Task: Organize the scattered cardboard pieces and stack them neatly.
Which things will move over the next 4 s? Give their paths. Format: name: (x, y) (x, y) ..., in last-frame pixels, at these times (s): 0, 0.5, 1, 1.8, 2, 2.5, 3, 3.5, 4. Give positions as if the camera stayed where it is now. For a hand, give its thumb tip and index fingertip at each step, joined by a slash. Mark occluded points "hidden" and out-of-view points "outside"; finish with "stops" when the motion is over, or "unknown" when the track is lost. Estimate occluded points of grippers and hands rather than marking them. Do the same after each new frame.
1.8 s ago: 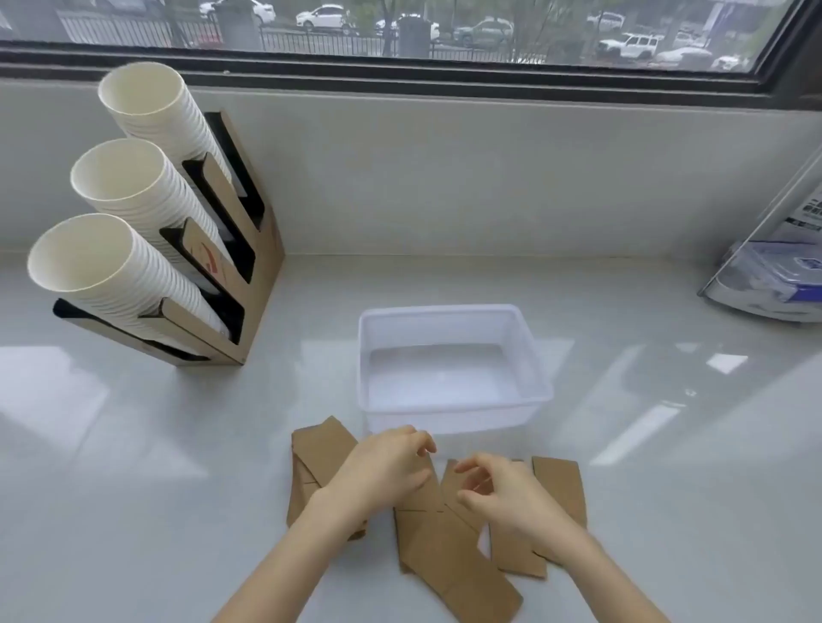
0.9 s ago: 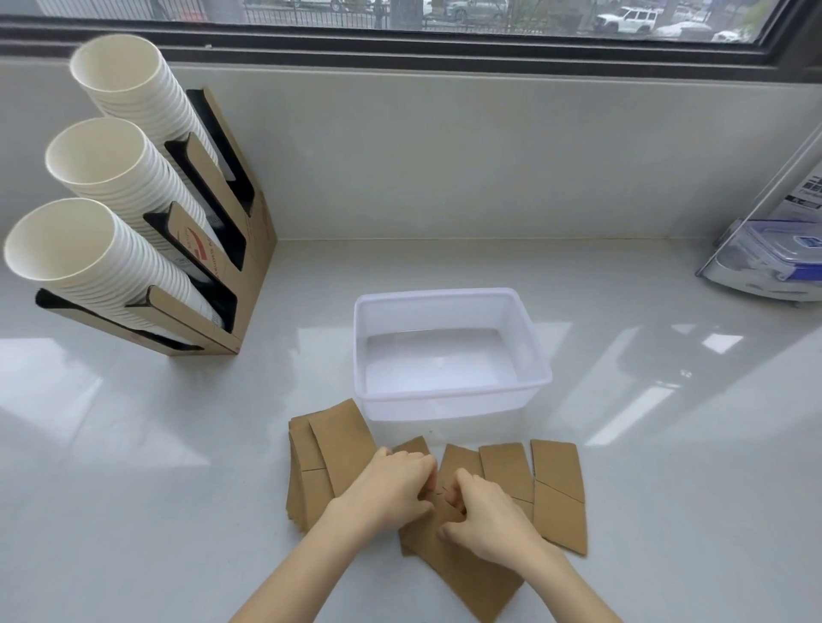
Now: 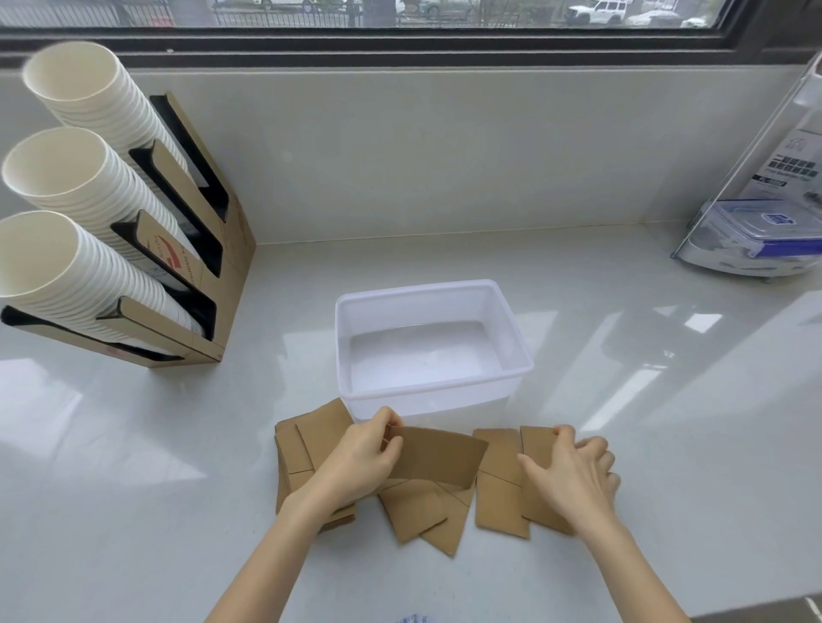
brown cardboard sleeve: (434, 456) (427, 451) (395, 444) hidden hidden hidden hidden hidden hidden
brown cardboard sleeve: (542, 475) (539, 459) (436, 434) (393, 432) (388, 426) (386, 430) hidden hidden hidden
brown cardboard sleeve: (500, 482) (500, 482) (500, 482) (500, 482) (480, 469) (455, 442) (360, 419) (349, 417) (327, 421)
brown cardboard sleeve: (411, 507) (411, 507) (411, 507) (411, 507) (411, 507) (411, 507) (411, 507) (411, 507) (397, 484)
left hand: (399, 429)/(401, 432) (397, 424)/(402, 428) (383, 416)/(394, 422) (362, 419)/(370, 409) (358, 416)/(364, 408) (356, 420)/(361, 408) (360, 419)/(374, 424) (348, 417)/(349, 418) (312, 414)/(314, 412)
right hand: (522, 453)/(557, 438) (523, 460)/(557, 422) (438, 465)/(429, 398) (475, 445)/(501, 422) (468, 478)/(514, 434) (460, 468)/(485, 404) (414, 461)/(381, 399) (402, 450)/(400, 388) (384, 510)/(418, 462)

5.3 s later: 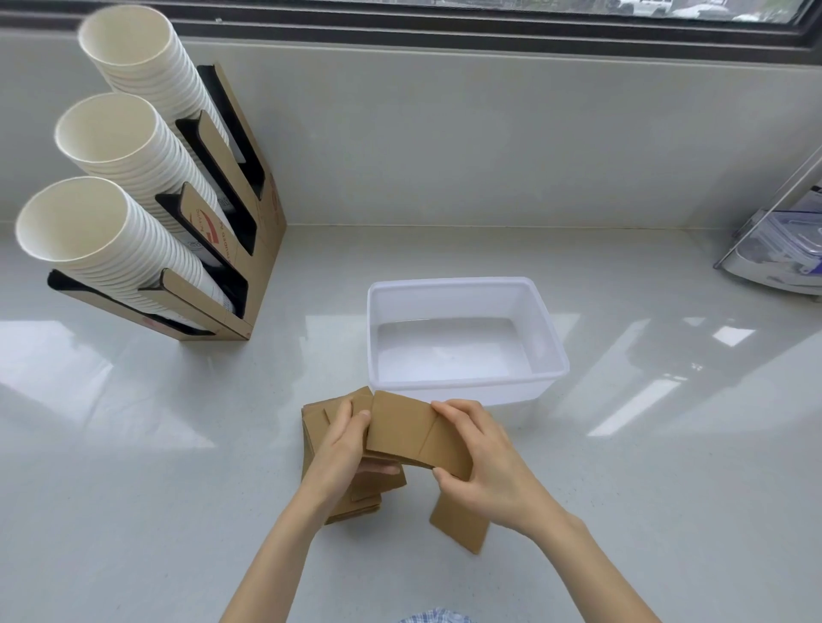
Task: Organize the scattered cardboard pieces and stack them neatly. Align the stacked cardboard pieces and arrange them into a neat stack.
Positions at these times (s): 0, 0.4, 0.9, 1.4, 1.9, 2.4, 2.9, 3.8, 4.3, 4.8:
brown cardboard sleeve: (419, 434) (413, 432) (392, 429) (394, 428) hidden hidden hidden hidden hidden hidden
brown cardboard sleeve: (461, 516) (461, 516) (465, 493) (504, 453) (432, 442) (430, 435) (503, 440) (499, 457) (479, 436) (419, 447)
left hand: (366, 402)/(383, 405) (372, 408)/(377, 402) (349, 406)/(351, 399) (355, 406)/(356, 398) (395, 409)/(395, 405) (404, 416)/(398, 402) (466, 445)/(466, 427) (458, 461)/(463, 437) (443, 426)/(447, 419) (396, 411)/(406, 399)
right hand: (431, 465)/(427, 395) (445, 451)/(453, 396) (465, 485)/(494, 440) (497, 415)/(492, 398) (417, 402)/(398, 386) (460, 412)/(464, 377) (531, 449)/(531, 422) (524, 471)/(543, 421) (500, 446)/(514, 408) (438, 436)/(429, 418)

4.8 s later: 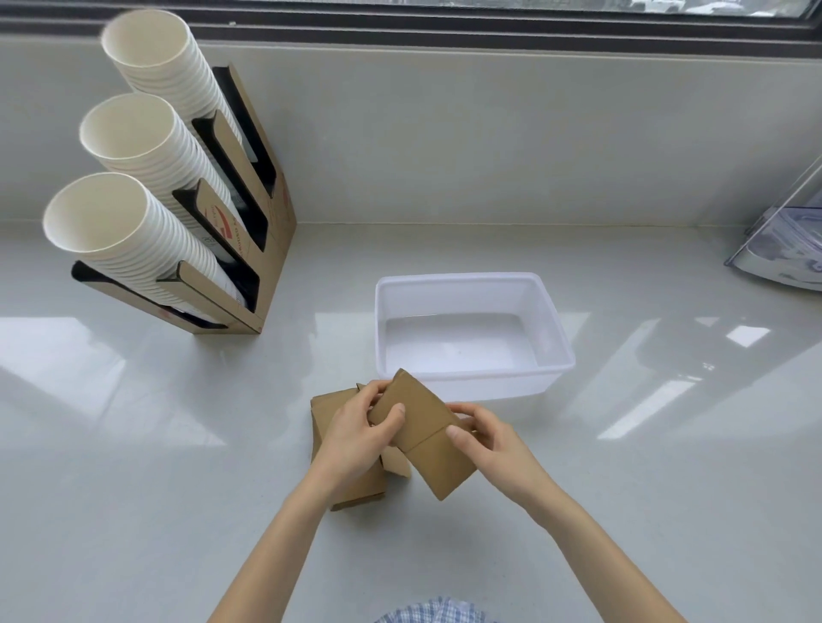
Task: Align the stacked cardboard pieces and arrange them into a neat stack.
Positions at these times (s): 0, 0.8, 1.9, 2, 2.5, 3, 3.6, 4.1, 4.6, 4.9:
brown cardboard sleeve: (425, 434) (397, 440) (371, 432) (361, 434) hidden hidden hidden hidden hidden hidden
stack of brown cardboard sleeves: (347, 450) (343, 454) (332, 461) (332, 461) (339, 448) (343, 447) (352, 448) (386, 419) (402, 425) (399, 423)
left hand: (403, 401)/(412, 389) (344, 415)/(298, 404) (316, 429)/(292, 407) (309, 421)/(299, 408) (334, 426)/(329, 405) (342, 434)/(339, 417) (353, 461)/(342, 421) (386, 459)/(361, 385) (410, 473)/(396, 408) (408, 471)/(393, 407)
right hand: (444, 425)/(435, 408) (407, 435)/(402, 435) (382, 427)/(384, 412) (372, 427)/(377, 408) (339, 441)/(353, 436) (341, 440)/(351, 435) (353, 463)/(364, 410) (383, 460)/(393, 388) (399, 474)/(434, 391) (393, 473)/(432, 389)

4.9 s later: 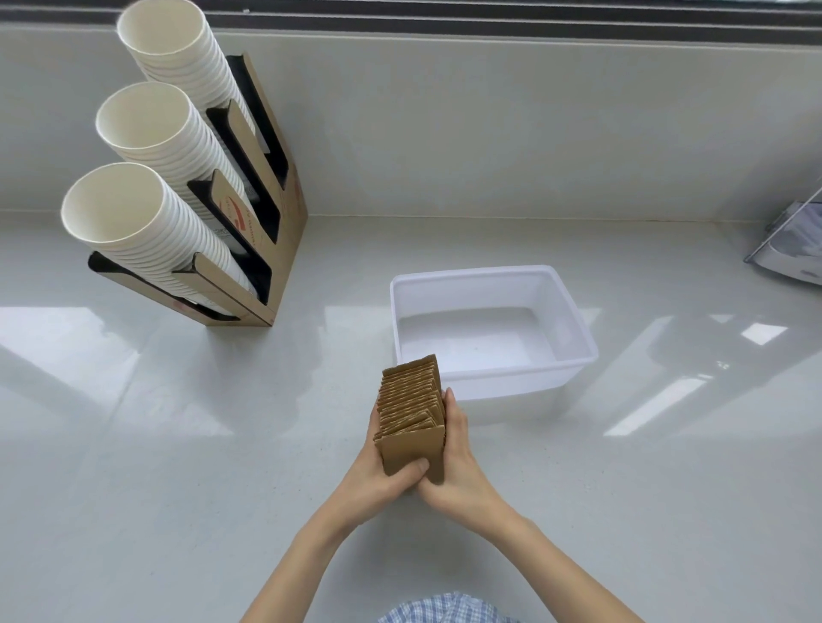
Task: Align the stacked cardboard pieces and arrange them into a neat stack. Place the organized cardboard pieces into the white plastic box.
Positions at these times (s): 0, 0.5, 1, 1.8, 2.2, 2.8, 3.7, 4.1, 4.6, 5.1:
stack of brown cardboard sleeves: (412, 419) (416, 424) (402, 416) (424, 440) (432, 449) (430, 446) (434, 441) (425, 402) (434, 364) (441, 337)
left hand: (422, 467)/(406, 402) (410, 467)/(399, 392) (403, 454)/(379, 396) (396, 478)/(374, 403) (405, 489)/(377, 412) (400, 485)/(394, 408) (398, 463)/(400, 412) (391, 398)/(399, 374) (401, 329)/(406, 334) (421, 292)/(426, 301)
right hand: (406, 469)/(446, 385) (417, 477)/(436, 395) (420, 462)/(444, 382) (450, 468)/(462, 392) (450, 483)/(476, 396) (461, 477)/(467, 401) (466, 467)/(467, 396) (456, 423)/(458, 371) (461, 343)/(454, 365) (444, 322)/(437, 318)

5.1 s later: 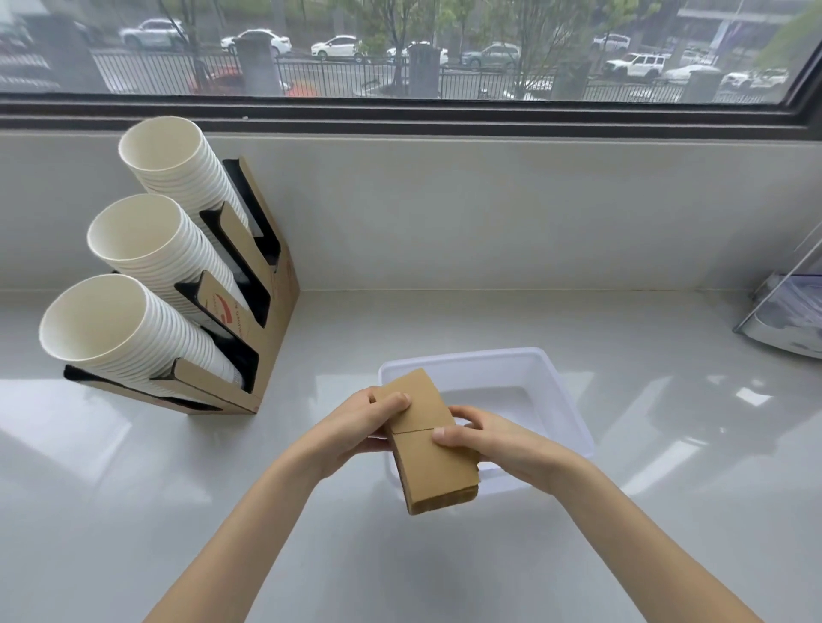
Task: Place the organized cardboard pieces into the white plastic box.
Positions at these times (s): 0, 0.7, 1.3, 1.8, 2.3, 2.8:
stack of brown cardboard sleeves: (429, 441) (431, 421) (421, 434) (397, 429) (389, 436) (388, 440)
left hand: (408, 391)/(413, 400) (410, 369)/(403, 353) (382, 401)/(385, 395) (369, 401)/(378, 392) stops
right hand: (432, 431)/(426, 415) (428, 415)/(439, 413) (420, 422)/(435, 429) (392, 416)/(395, 426) (383, 433)/(396, 425) (380, 423)/(388, 385)

